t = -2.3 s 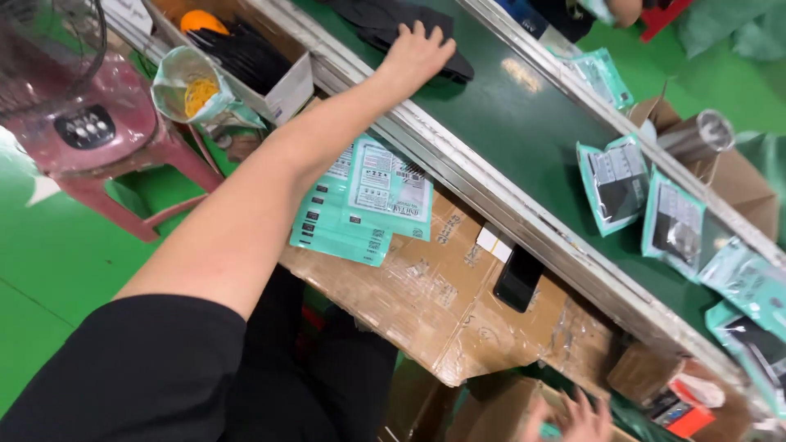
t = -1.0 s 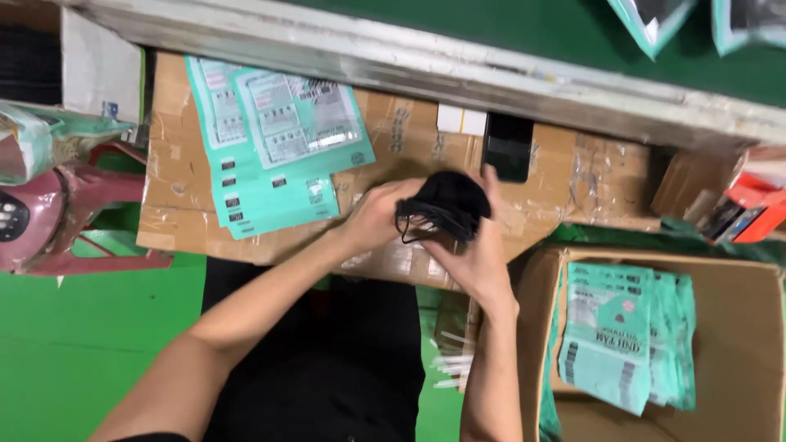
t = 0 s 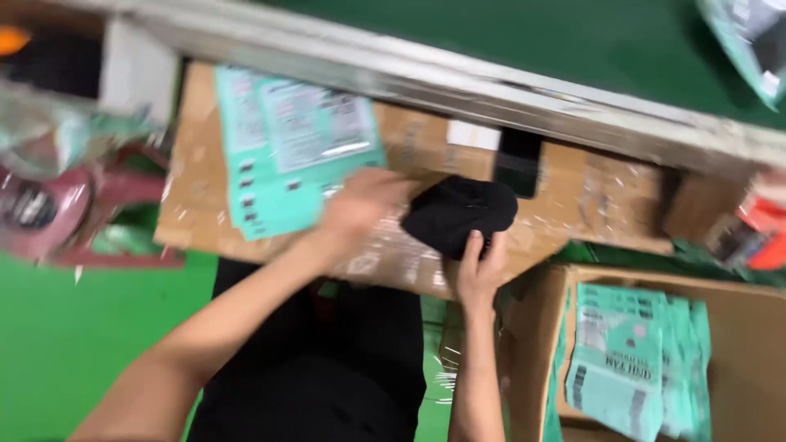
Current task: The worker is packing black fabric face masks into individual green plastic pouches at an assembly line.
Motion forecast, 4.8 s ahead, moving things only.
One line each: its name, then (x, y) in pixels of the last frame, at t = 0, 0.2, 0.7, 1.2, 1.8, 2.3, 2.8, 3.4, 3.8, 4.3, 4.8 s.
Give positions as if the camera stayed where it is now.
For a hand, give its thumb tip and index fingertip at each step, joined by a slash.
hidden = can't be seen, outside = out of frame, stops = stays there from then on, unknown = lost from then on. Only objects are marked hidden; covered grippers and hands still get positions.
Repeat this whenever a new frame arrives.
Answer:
stack of black face masks: (458, 215) (440, 200) (368, 187) (414, 214) (368, 161) (318, 207) (306, 235) (328, 240) hidden hidden hidden
green plastic mask pouch: (319, 126) (319, 126) (354, 130) (376, 118) (339, 119) (366, 194) (362, 194) (369, 214) (538, 53) hidden hidden
left hand: (387, 209)/(401, 179) (332, 179)/(336, 168) (350, 186)/(359, 170) (392, 223)/(398, 217) (346, 193)/(344, 184) (277, 248)/(256, 198) (231, 199)/(226, 194) (290, 214)/(283, 208) (239, 201)/(223, 162) (217, 208)/(210, 190) (207, 218)/(207, 201)
right hand: (477, 231)/(487, 219) (461, 214)/(475, 206) (387, 184)/(400, 164) (428, 210)/(450, 195) (385, 210)/(385, 192) (387, 215)/(405, 197) (429, 169)/(429, 161) (397, 200)/(401, 191) (450, 152)/(464, 149) (138, 118)/(87, 56) (76, 65)/(5, 7)

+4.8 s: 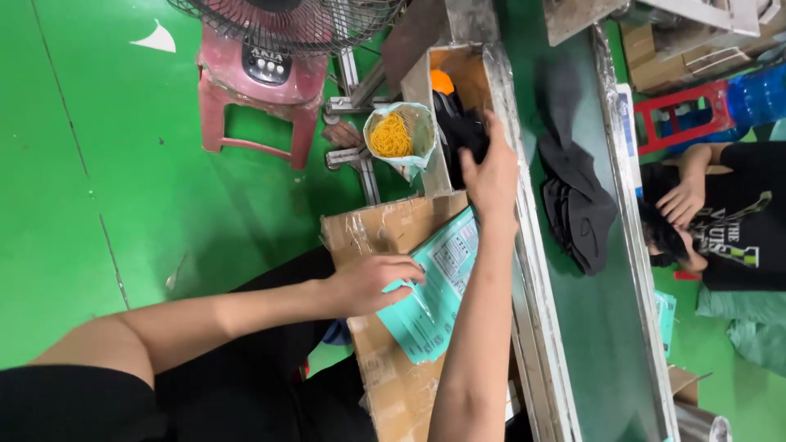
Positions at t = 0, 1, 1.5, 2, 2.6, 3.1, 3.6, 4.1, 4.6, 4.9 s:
stack of black face masks: (464, 138) (450, 428) (440, 436) outside (439, 354) (453, 394) (495, 387) (461, 409) (423, 440) (429, 440)
green plastic mask pouch: (448, 264) (448, 264) (448, 264) (448, 264) (482, 298) (507, 363) (498, 383) outside outside outside
left hand: (408, 293)/(419, 286) (438, 434)/(493, 390) (430, 432)/(479, 394) (453, 330)/(461, 323) (473, 337)/(479, 333) (477, 377)/(484, 355) (457, 427)/(465, 406) outside (485, 409)/(481, 401) (500, 426)/(502, 420)
right hand: (469, 153)/(496, 113) (438, 429)/(497, 441) (434, 437)/(479, 439) outside (469, 365)/(470, 360) (485, 416)/(497, 414) (458, 415)/(458, 404) outside outside outside

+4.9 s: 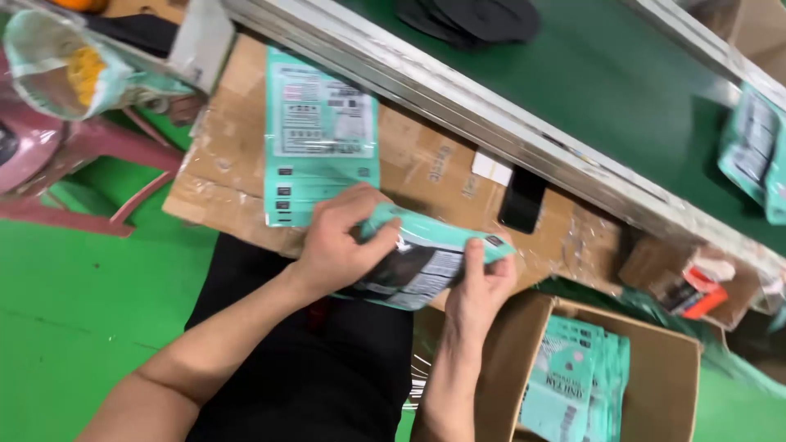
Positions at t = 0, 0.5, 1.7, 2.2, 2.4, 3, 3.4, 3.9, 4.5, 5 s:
green plastic mask pouch: (418, 260) (650, 157) (662, 173) stops
stack of black face masks: (473, 18) (473, 18) (454, 242) (432, 264) (438, 258) (364, 187) (362, 223) (398, 228) (437, 175) (405, 249)
green plastic mask pouch: (323, 117) (323, 117) (323, 117) (323, 117) (323, 117) (323, 117) (351, 150) (433, 147) (434, 169) (443, 236)
left hand: (395, 218)/(390, 212) (429, 42)/outside (420, 240)/(426, 207) (422, 272)/(439, 201) (426, 263)/(439, 207) (331, 158)/(334, 151) (354, 183)/(355, 174) (372, 199)/(360, 163) (423, 255)/(430, 232) (436, 248)/(437, 235)
right hand: (474, 240)/(479, 237) (635, 179)/(658, 198) (460, 259)/(483, 233) (421, 265)/(492, 227) (429, 262)/(482, 229) (406, 179)/(408, 164) (392, 211)/(401, 211) (434, 220)/(450, 202) (439, 228)/(436, 219) (465, 250)/(482, 234)

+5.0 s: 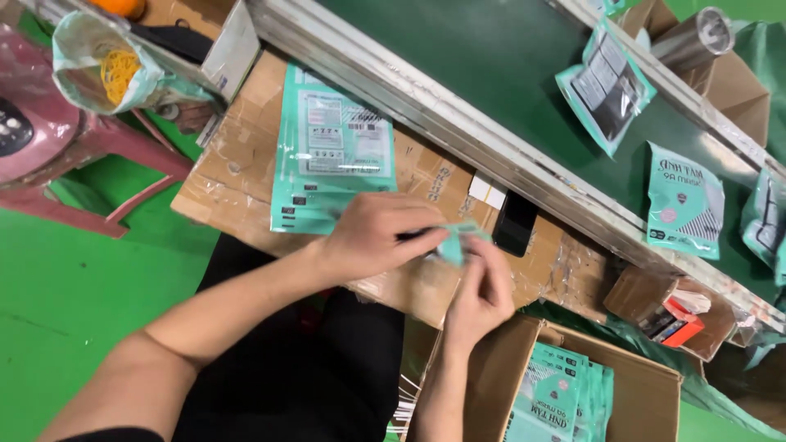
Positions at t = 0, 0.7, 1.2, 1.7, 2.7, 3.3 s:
stack of black face masks: (418, 236) (419, 268) hidden hidden hidden hidden
green plastic mask pouch: (445, 242) (440, 257) (607, 147) stops
stack of black face masks: hidden (409, 10) (409, 10) (461, 155) (453, 245) (456, 255)
left hand: (441, 245)/(443, 233) (421, 229)/(410, 222) (404, 74)/outside (460, 160)/(471, 153) (424, 281)/(441, 197) (432, 264)/(448, 208)
right hand: (464, 256)/(481, 241) (486, 258)/(486, 251) (593, 179)/(630, 183) (481, 216)/(530, 185) (445, 267)/(508, 227) (444, 266)/(459, 243)

